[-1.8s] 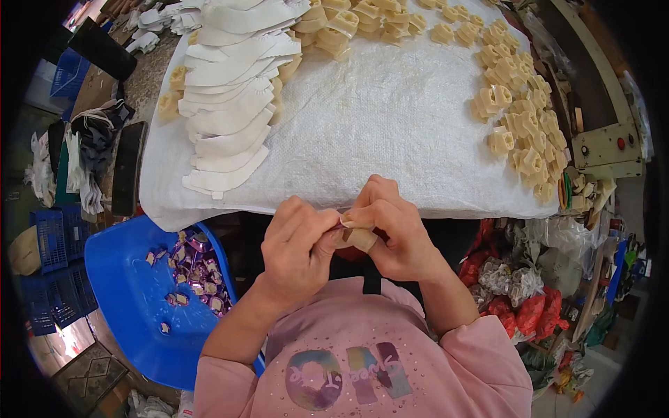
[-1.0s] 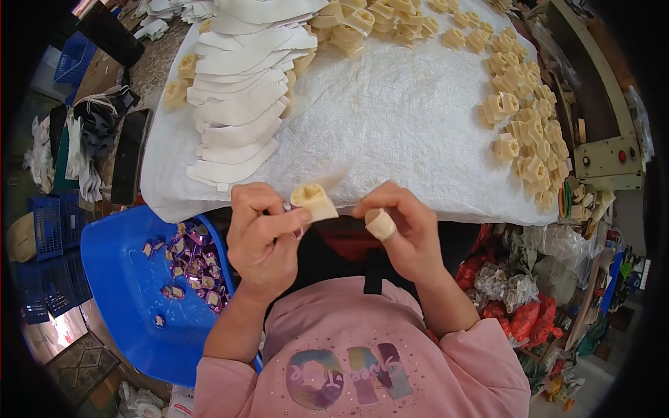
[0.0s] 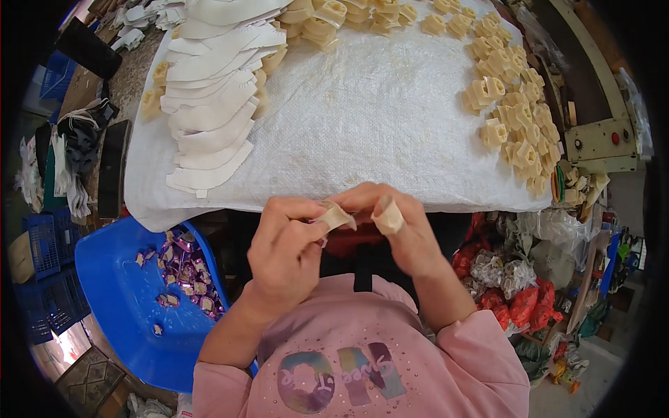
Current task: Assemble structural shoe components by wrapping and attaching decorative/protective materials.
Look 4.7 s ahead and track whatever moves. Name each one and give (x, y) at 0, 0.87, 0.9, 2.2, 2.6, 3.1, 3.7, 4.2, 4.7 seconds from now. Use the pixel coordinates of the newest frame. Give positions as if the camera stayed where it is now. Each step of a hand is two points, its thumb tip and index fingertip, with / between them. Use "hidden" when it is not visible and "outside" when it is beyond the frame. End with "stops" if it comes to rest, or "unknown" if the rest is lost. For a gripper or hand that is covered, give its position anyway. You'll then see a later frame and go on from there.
beige plastic heel block: (334, 217) (338, 216) (339, 216) (341, 228) (349, 242) (328, 220) (329, 208) (337, 208) (348, 221)
purple foil strip with white backing: (337, 209) (315, 207) (316, 207) (328, 218) (337, 228) (317, 200) (311, 205) (331, 227) (346, 242)
left hand: (324, 228)/(321, 229) (331, 213)/(324, 198) (333, 215)/(327, 198) (330, 220)/(344, 182) (318, 227)/(326, 168) (303, 207)/(306, 171) (292, 210)/(304, 155) (338, 226)/(325, 182) (350, 233)/(339, 198)
right hand: (365, 205)/(344, 198) (350, 202)/(339, 189) (348, 206)/(339, 197) (335, 246)/(337, 201) (339, 204)/(330, 216) (343, 222)/(315, 195) (361, 191)/(343, 159) (359, 187)/(348, 186) (354, 193)/(350, 199)

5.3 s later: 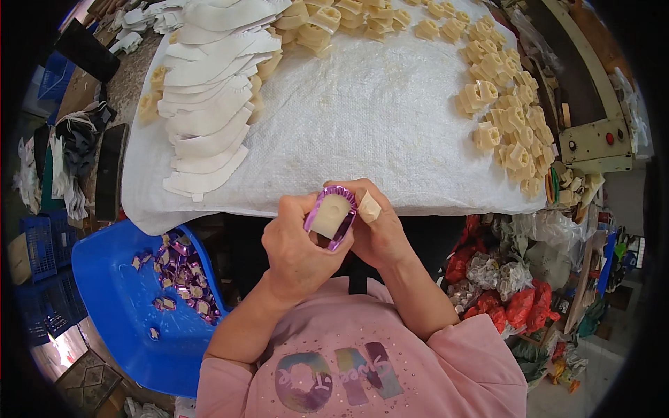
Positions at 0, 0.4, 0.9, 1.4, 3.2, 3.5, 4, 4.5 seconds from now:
beige plastic heel block: (331, 214) (326, 213) (312, 212) (186, 243) hidden hidden hidden hidden
purple foil strip with white backing: (337, 193) (328, 191) (313, 207) (178, 242) hidden hidden hidden hidden
purple foil strip with white backing: hidden hidden hidden hidden hidden hidden (316, 113) (275, 176)
left hand: (347, 219)/(318, 201) (343, 216)/(315, 201) (324, 223)/(309, 216) (186, 243)/(179, 240) (231, 175)/(224, 153) (234, 176)/(226, 153) (230, 180)/(220, 147) (278, 178)/(297, 165)
right hand: (361, 190)/(331, 191) (343, 196)/(331, 184) (318, 218)/(325, 198) (262, 157)/(254, 131) (197, 119)/(195, 117) (207, 119)/(195, 117) (371, 54)/(379, 40) (336, 96)/(344, 65)

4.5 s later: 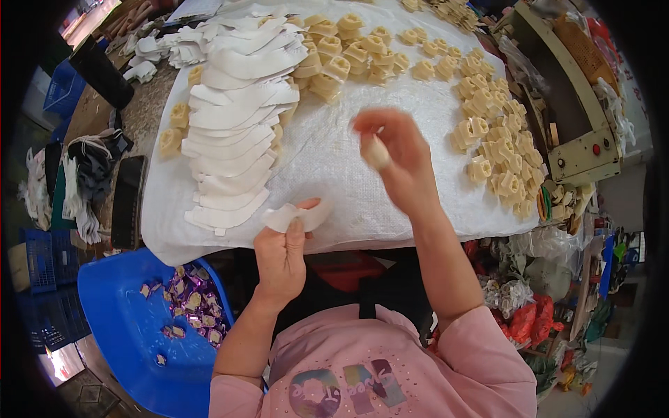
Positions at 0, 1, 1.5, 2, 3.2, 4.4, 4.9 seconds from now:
purple foil strip with white backing: (298, 216) (298, 202) (323, 176) (346, 208) (326, 185) (320, 239) (317, 246)
beige plastic heel block: hidden (371, 146) (378, 151) (377, 144) (403, 161) (365, 254) (358, 256)
beige plastic heel block: hidden (358, 154) (364, 161) (367, 149) (385, 170) (397, 174) (397, 174)
left hand: (302, 218)/(317, 206) (297, 205)/(311, 194) (314, 181)/(324, 152) (362, 200)/(372, 168) (332, 195)/(335, 166) (325, 245)/(346, 220) (323, 252)/(347, 230)
right hand: (354, 147)/(360, 118) (356, 180)/(379, 133) (369, 167)/(384, 140) (369, 162)/(383, 137) (405, 188)/(409, 154) (360, 257)/(379, 242) (360, 254)/(372, 242)

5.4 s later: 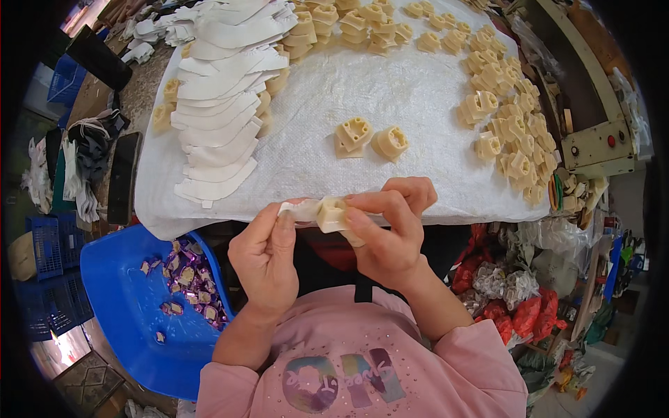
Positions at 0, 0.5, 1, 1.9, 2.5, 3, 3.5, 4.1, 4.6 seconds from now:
purple foil strip with white backing: (302, 210) (326, 211) (337, 236) (360, 217) (326, 236) (335, 240) (327, 221) (358, 221) (333, 226)
beige plastic heel block: (333, 214) (336, 210) (350, 238) (338, 241) (346, 225) (346, 243) (348, 226) (349, 221) (349, 235)
left hand: (286, 214)/(303, 199) (319, 223)/(320, 206) (342, 234)/(336, 228) (333, 248)/(327, 245) (337, 238)/(342, 234) (334, 246)/(333, 251) (342, 223)/(335, 214) (347, 229)/(336, 222) (338, 229)/(346, 188)
right hand: (348, 223)/(346, 216) (350, 227)/(345, 225) (346, 243)/(346, 237) (372, 222)/(356, 213) (364, 235)/(347, 221) (350, 247)/(337, 206) (353, 223)/(350, 211) (366, 231)/(359, 217) (348, 249)/(350, 202)

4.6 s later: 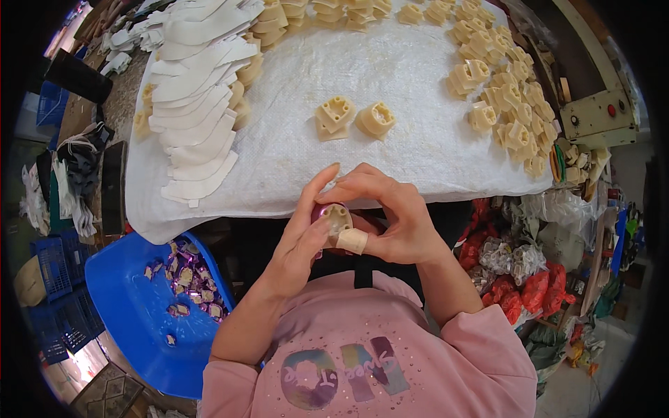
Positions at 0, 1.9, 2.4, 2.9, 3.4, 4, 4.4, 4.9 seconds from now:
purple foil strip with white backing: (319, 213) (325, 229) (338, 239) (336, 188) (322, 182) (282, 208) (183, 260) hidden
beige plastic heel block: (337, 222) (329, 211) (336, 221) (330, 211) (314, 203) (282, 212) (189, 262) hidden
left hand: (324, 216)/(332, 172) (334, 224)/(318, 186) (342, 226)/(326, 198) (352, 210)/(319, 194) (335, 206)/(301, 189) (288, 224)/(282, 216) (188, 267)/(178, 258) (187, 213)/(170, 194)
right hand: (337, 237)/(333, 187) (344, 179)/(334, 193) (351, 194)/(337, 202) (355, 182)/(328, 185) (356, 187)/(327, 166) (284, 221)/(290, 195) (236, 155)/(220, 139) (195, 151)/(186, 148)

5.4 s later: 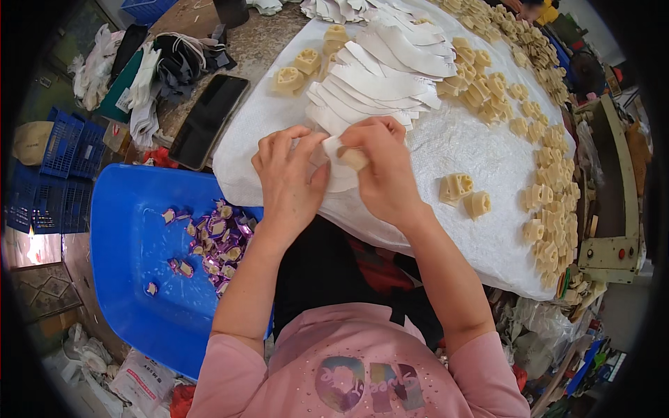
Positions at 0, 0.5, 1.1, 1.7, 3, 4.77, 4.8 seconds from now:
beige plastic heel block: (477, 204) (477, 204) (477, 204) (477, 205) (502, 217) (446, 246) (445, 245)
purple foil strip with white backing: (333, 149) (362, 157) (468, 211) (416, 226) (468, 235) (422, 237) (422, 238)
left hand: (319, 170)/(324, 137) (317, 160)/(310, 131) (311, 149)/(305, 124) (416, 217)/(423, 216) (460, 235)/(460, 228) (422, 239)/(424, 231) (424, 240)/(423, 233)
right hand: (349, 161)/(342, 152) (393, 164)/(396, 154) (484, 210)/(491, 197) (475, 222)/(481, 194) (494, 215)/(503, 199) (438, 261)/(451, 253) (438, 262)/(449, 253)

